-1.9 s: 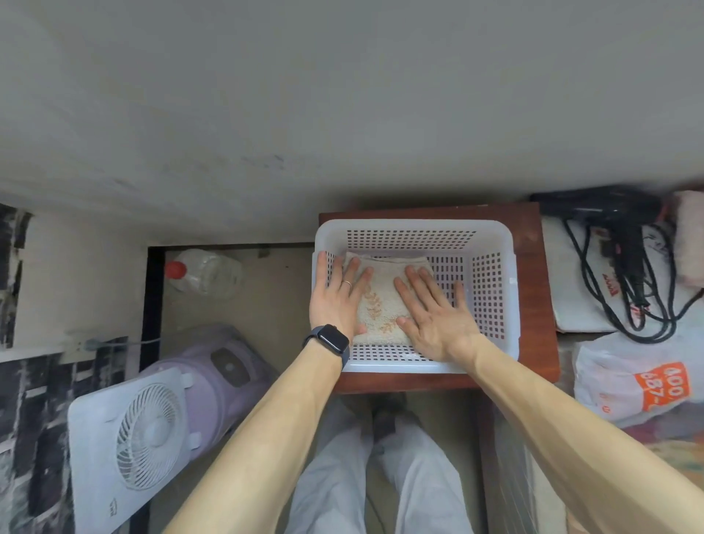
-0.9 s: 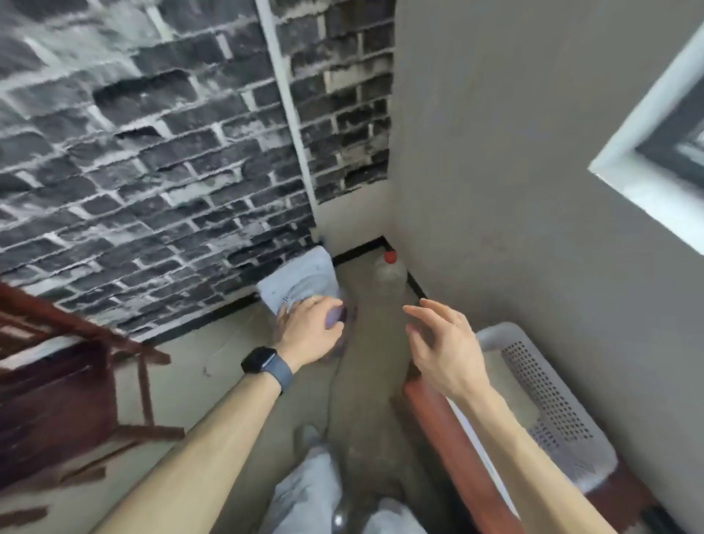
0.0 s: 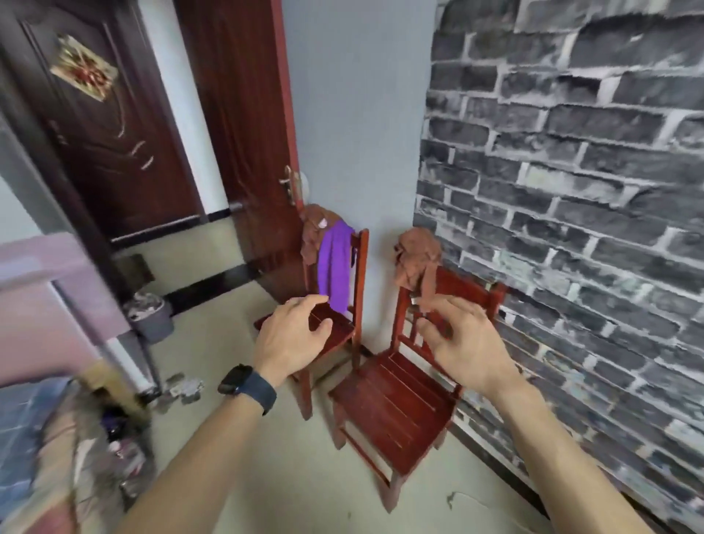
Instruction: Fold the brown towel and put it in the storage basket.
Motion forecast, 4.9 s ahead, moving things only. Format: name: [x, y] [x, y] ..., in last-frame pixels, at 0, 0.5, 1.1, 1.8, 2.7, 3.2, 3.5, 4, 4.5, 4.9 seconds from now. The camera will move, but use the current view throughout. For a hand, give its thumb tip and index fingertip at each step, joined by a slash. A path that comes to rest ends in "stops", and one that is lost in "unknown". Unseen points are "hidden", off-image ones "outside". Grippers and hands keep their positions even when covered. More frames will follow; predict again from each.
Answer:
brown towel: [317, 228] [317, 228] [317, 228] [326, 224] [297, 167] [295, 211] [275, 216] [287, 226] [287, 245] [290, 255]
left hand: [329, 321]/[326, 298] [286, 229]/[281, 212] [289, 209]/[289, 201] [320, 221]/[323, 217] [294, 123]/[296, 121] [283, 188]/[286, 196] [282, 192]/[287, 193] [276, 202]/[287, 202] [270, 221]/[271, 222] [282, 208]/[283, 217]
right hand: [420, 319]/[415, 306] [341, 225]/[337, 215] [327, 212]/[329, 208] [331, 245]/[344, 230] [291, 160]/[315, 152] [329, 163]/[331, 172] [323, 199]/[337, 202] [282, 228]/[283, 236] [311, 221]/[309, 220] [304, 257]/[310, 272]

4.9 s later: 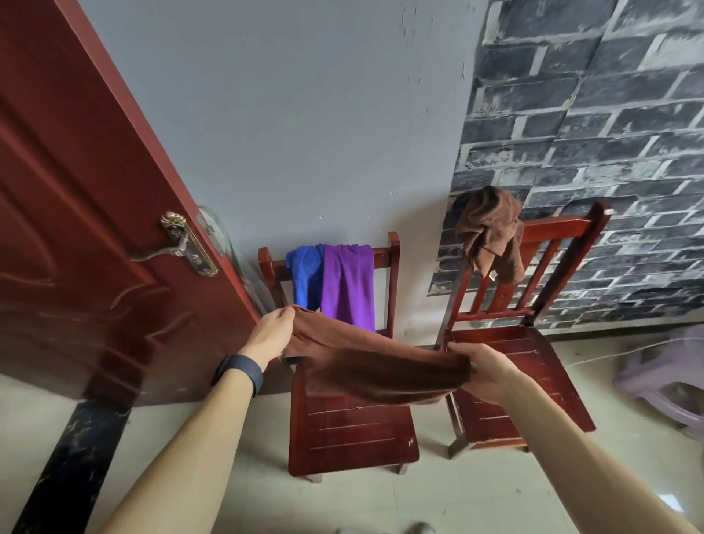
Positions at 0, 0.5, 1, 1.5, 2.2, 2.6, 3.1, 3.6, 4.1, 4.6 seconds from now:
brown towel: [372, 361] [350, 407] [355, 367] [358, 373] [341, 451] [345, 402] stops
left hand: [290, 302]/[299, 313] [288, 345]/[290, 347] [295, 351]/[297, 329] [279, 375]/[277, 364] [269, 413]/[265, 418] [289, 370]/[286, 375] [298, 411]/[296, 408] [300, 465]/[295, 471] [298, 465]/[294, 477] [301, 442]/[299, 445]
right hand: [442, 350]/[445, 357] [437, 396]/[443, 399] [451, 334]/[455, 325] [448, 358]/[437, 348] [421, 406]/[420, 404] [400, 360]/[404, 361] [392, 401]/[406, 397] [399, 461]/[406, 465] [404, 460]/[404, 464] [413, 427]/[412, 429]

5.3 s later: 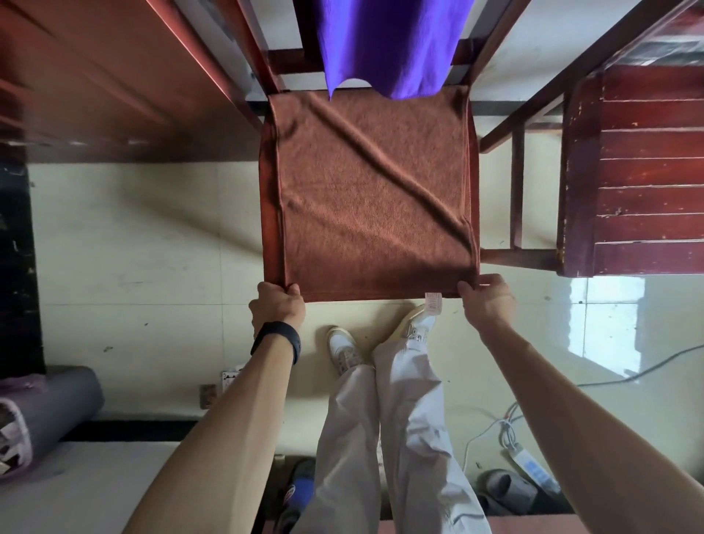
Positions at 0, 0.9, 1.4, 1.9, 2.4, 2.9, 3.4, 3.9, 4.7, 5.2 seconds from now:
brown towel: [374, 198] [374, 198] [364, 293] [338, 301] [411, 189] outside [361, 235] [367, 250] [370, 242] [369, 239]
left hand: [290, 284]/[280, 295] [283, 295]/[269, 293] [60, 219]/[83, 204] outside outside outside [231, 315]/[231, 310] [267, 278]/[264, 275] [277, 192]/[273, 193] [265, 194]/[264, 193]
right hand: [463, 281]/[476, 282] [471, 281]/[478, 281] [665, 224]/[643, 205] outside outside outside [525, 323]/[519, 317] [484, 281]/[486, 280] [469, 193]/[465, 194] [463, 187]/[464, 192]

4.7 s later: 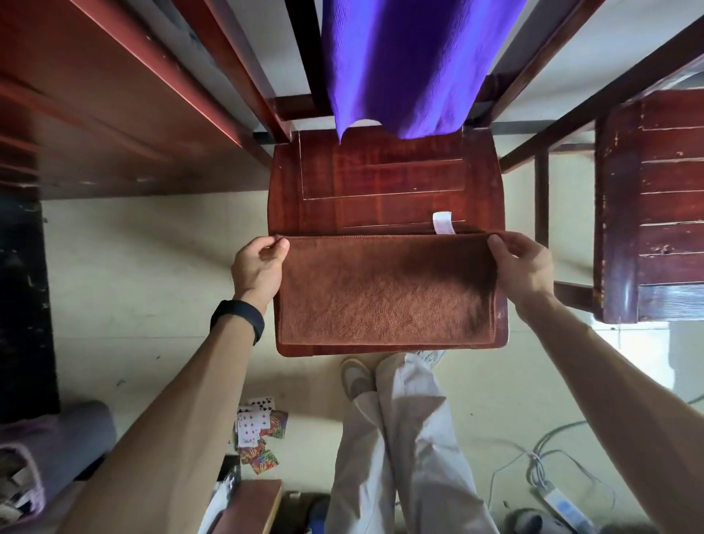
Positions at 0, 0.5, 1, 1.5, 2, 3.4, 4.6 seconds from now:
brown towel: [386, 290] [385, 287] [380, 285] [399, 262] [410, 254] [418, 282] [409, 261]
left hand: [285, 239]/[280, 238] [271, 242]/[271, 239] [349, 281]/[327, 244] [364, 232]/[356, 183] [392, 270]/[389, 228] [367, 299]/[361, 299] [367, 202]/[346, 217]
right hand: [494, 235]/[489, 234] [487, 228]/[488, 232] [415, 275]/[429, 241] [453, 306]/[486, 276] [455, 341]/[464, 333] [479, 316]/[484, 310] [465, 215]/[479, 235]

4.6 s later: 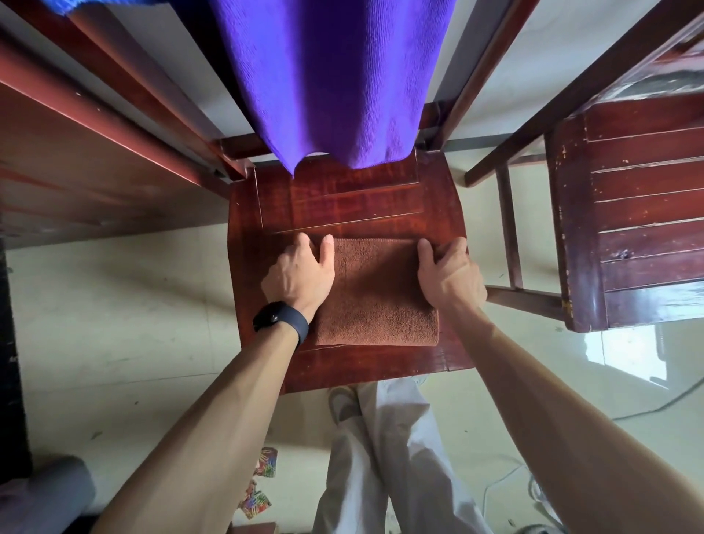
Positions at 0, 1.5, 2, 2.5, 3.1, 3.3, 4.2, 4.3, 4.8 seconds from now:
brown towel: [376, 291] [380, 296] [568, 360] hidden hidden hidden hidden hidden outside
left hand: [327, 236]/[309, 252] [336, 286]/[328, 279] [453, 319]/[458, 267] unknown
right hand: [427, 240]/[443, 258] [417, 299]/[428, 283] [680, 367]/[684, 308] unknown

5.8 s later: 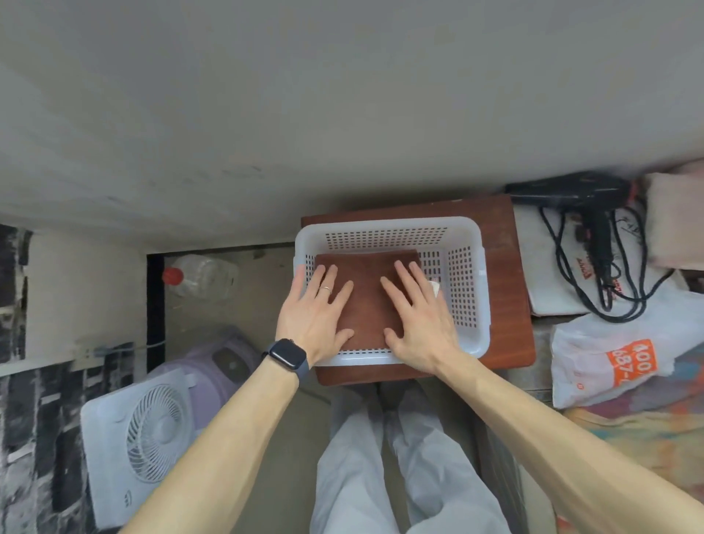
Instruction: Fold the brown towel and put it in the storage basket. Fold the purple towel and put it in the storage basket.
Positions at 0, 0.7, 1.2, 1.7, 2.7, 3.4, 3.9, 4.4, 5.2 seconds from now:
left hand: [356, 326]/[351, 276] [347, 321]/[349, 264] [222, 392]/[216, 372] outside unknown
right hand: [386, 329]/[386, 276] [381, 317]/[387, 264] [312, 347]/[304, 326] outside unknown

